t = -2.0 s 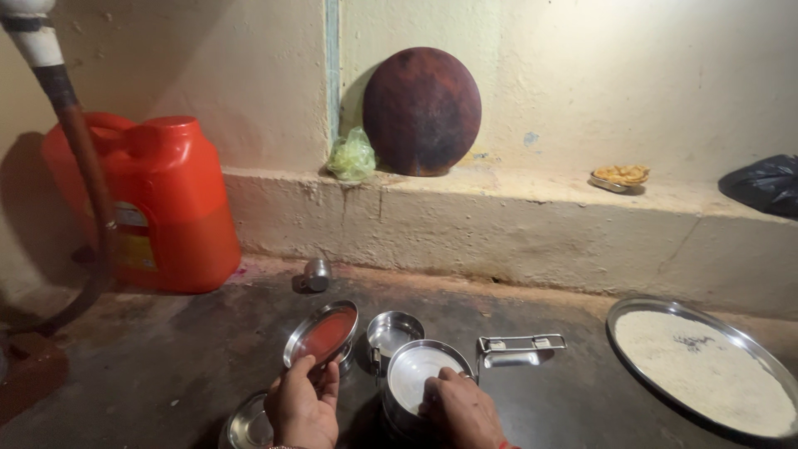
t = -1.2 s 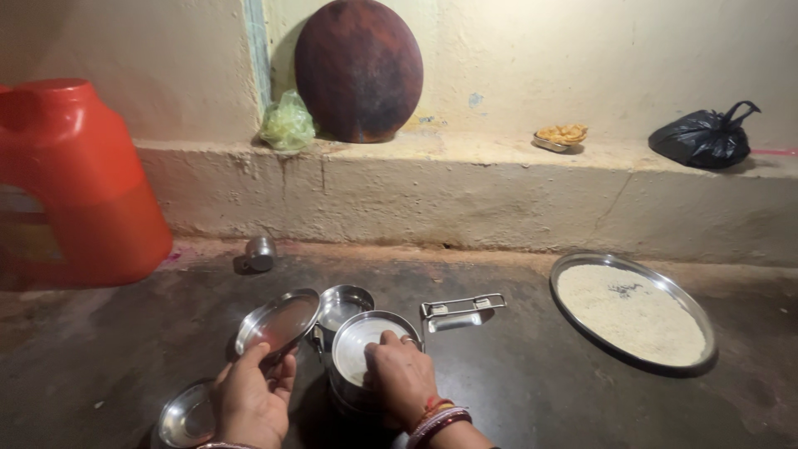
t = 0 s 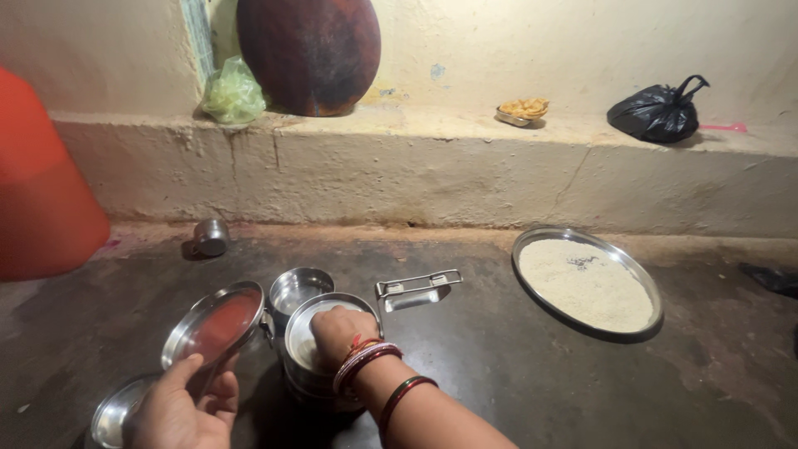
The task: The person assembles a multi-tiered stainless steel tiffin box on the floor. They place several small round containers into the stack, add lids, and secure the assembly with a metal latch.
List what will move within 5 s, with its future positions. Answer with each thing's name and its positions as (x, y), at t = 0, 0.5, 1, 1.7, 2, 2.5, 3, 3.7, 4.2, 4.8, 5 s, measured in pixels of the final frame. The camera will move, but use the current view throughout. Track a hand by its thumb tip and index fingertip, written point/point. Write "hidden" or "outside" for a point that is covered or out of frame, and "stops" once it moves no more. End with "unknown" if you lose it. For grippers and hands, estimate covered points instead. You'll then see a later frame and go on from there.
flat round steel lid: (214, 327) (238, 317) (239, 313) (238, 303) (234, 303) stops
left hand: (196, 358)/(196, 353) (217, 344)/(213, 341) (222, 335)/(219, 332) (224, 327)/(221, 324) (221, 326)/(217, 324) stops
right hand: (318, 355)/(326, 337) (321, 354)/(328, 343) (329, 363)/(329, 350) (308, 302)/(300, 301) (285, 306)/(284, 297) (286, 327)/(293, 326) (295, 334)/(308, 334) (303, 336)/(314, 336) stops

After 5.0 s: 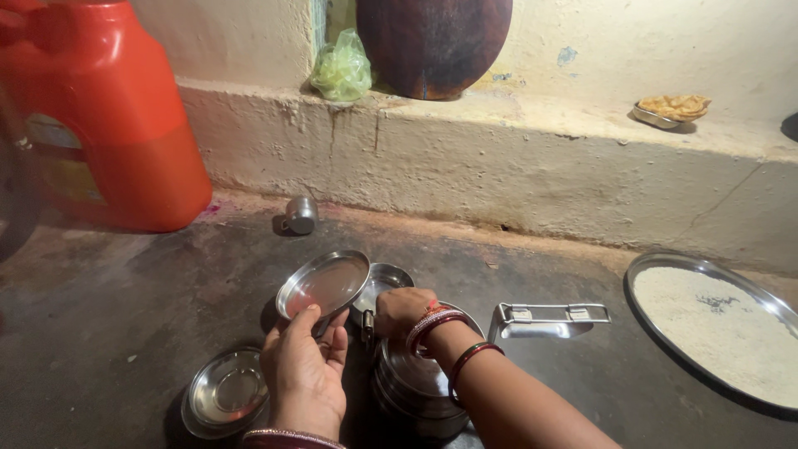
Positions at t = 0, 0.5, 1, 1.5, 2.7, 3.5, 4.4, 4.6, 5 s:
flat round steel lid: (324, 286) (323, 285) (320, 286) (315, 283) (318, 287) (322, 290) (320, 294) (320, 295) (315, 299)
round steel tiffin container: (382, 286) (382, 274) (387, 247) (389, 256) (412, 291) (416, 297) (417, 297) (419, 299) (418, 304)
left hand: (312, 307)/(304, 305) (311, 306)/(302, 304) (308, 308)/(298, 306) (305, 307)/(295, 304) (308, 308)/(295, 307) (311, 309)/(302, 307) (313, 314)/(297, 317) (312, 314)/(300, 313) (305, 321)/(293, 320)
right hand: (384, 325)/(394, 328) (372, 298)/(373, 298) (401, 274)/(398, 266) (410, 289)/(402, 282) (435, 343)/(423, 339) (417, 348)/(418, 336) (415, 353)/(418, 337) (414, 356)/(421, 341) (416, 369)/(424, 339)

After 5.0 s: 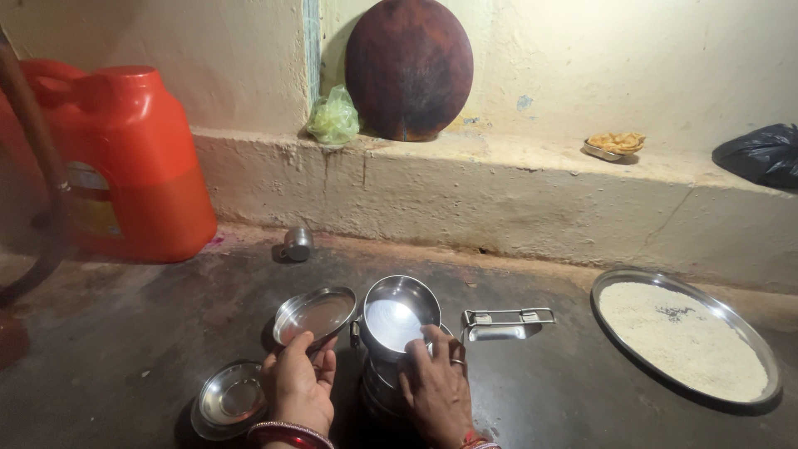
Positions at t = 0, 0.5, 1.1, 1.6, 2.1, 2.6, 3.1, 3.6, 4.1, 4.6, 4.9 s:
flat round steel lid: (315, 316) (321, 317) (324, 317) (327, 319) (330, 320) (334, 321) (336, 321) (335, 320) (332, 321) (328, 320) (326, 305)
round steel tiffin container: (401, 316) (407, 322) (411, 325) (411, 330) (415, 335) (415, 338) (414, 337) (410, 331) (409, 328) stops
left hand: (307, 334)/(297, 334) (311, 337)/(297, 341) (319, 336)/(301, 342) (320, 339)/(303, 344) (323, 339)/(304, 346) (325, 339)/(305, 345) (327, 338)/(310, 344) (327, 339)/(311, 340) (323, 338)/(310, 340) (318, 337)/(308, 337) (321, 324)/(300, 320)
right hand: (404, 376)/(410, 349) (408, 378)/(416, 355) (408, 377)/(421, 356) (401, 382)/(420, 360) (398, 385)/(420, 362) (396, 383)/(422, 364) (394, 383)/(416, 362) (391, 375)/(412, 360) (390, 371)/(412, 357) (389, 371)/(410, 350) (393, 376)/(409, 347)

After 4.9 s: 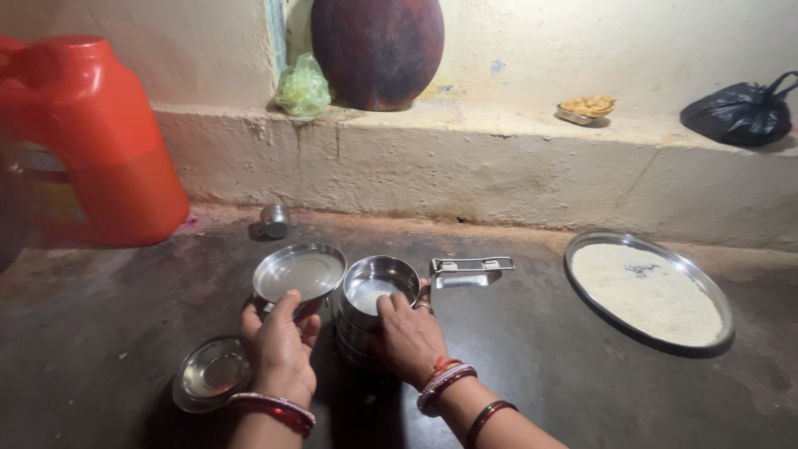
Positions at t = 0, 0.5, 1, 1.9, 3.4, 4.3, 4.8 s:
flat round steel lid: (299, 274) (300, 278) (298, 280) (302, 309) (346, 333) (348, 343) (353, 346)
small shallow steel dish: (216, 368) (216, 368) (216, 368) (216, 368) (213, 368) (217, 373) (248, 350)
left hand: (295, 292)/(275, 290) (291, 296)/(271, 292) (285, 303)/(268, 297) (284, 294)/(265, 295) (276, 375)/(240, 348) (255, 389)/(246, 372) (278, 371)/(262, 346)
right hand: (370, 338)/(385, 310) (389, 335)/(387, 302) (375, 328)/(383, 273) (340, 334)/(341, 329) (363, 350)/(373, 353) (367, 358)/(380, 360) (373, 364)/(384, 364)

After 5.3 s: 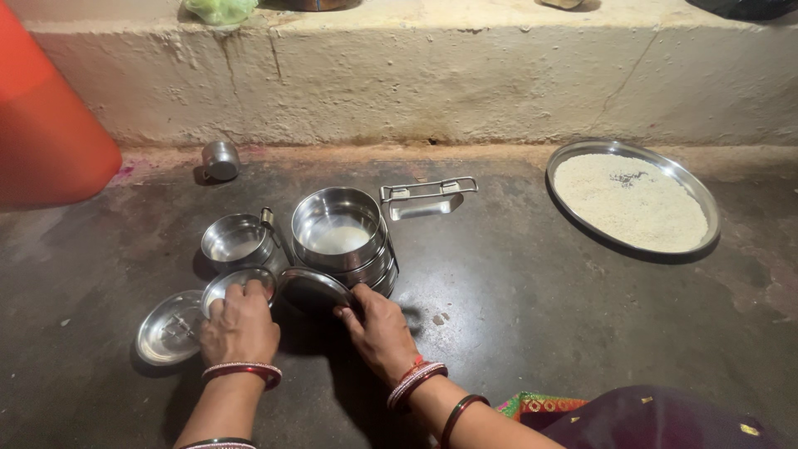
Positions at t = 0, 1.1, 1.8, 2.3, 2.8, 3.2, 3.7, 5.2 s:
small shallow steel dish: (238, 294) (262, 292) (260, 296) (260, 296) (260, 296) (260, 296) (260, 297) (251, 292)
left hand: (264, 324)/(255, 293) (275, 335)/(278, 302) (237, 327)/(203, 306) (244, 345)/(212, 327) (236, 348)/(222, 332) (237, 349)/(224, 333) (235, 307)/(222, 310) (234, 297)/(223, 307)

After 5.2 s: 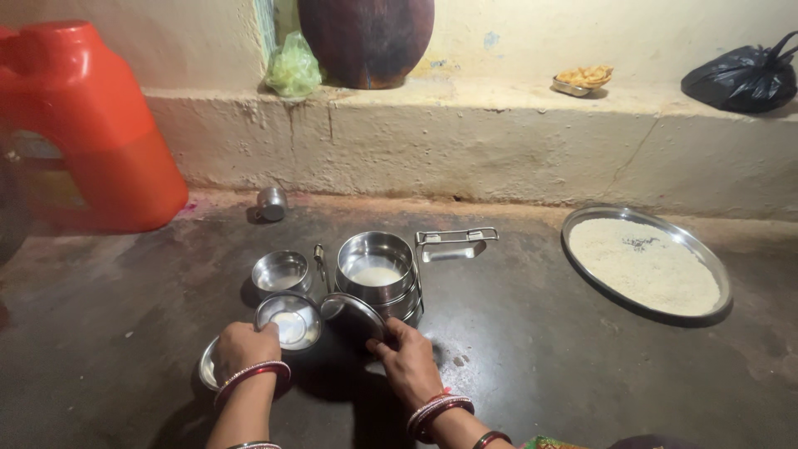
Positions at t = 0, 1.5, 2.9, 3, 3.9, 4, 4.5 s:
flat round steel lid: (354, 319) (361, 282) (369, 285) (368, 286) (373, 273) (374, 272) (370, 266)
small shallow steel dish: (288, 322) (286, 285) (269, 281) (271, 280) (275, 281) stops
left hand: (273, 325)/(261, 334) (271, 305)/(275, 315) (265, 303)/(264, 311) (264, 303)/(266, 310) (267, 302)/(266, 309) stops
right hand: (370, 342)/(373, 335) (387, 317)/(380, 304) (402, 304)/(395, 293) (400, 305)/(397, 296) (398, 289)/(395, 286) (400, 290)/(394, 290) (397, 292)/(378, 289)

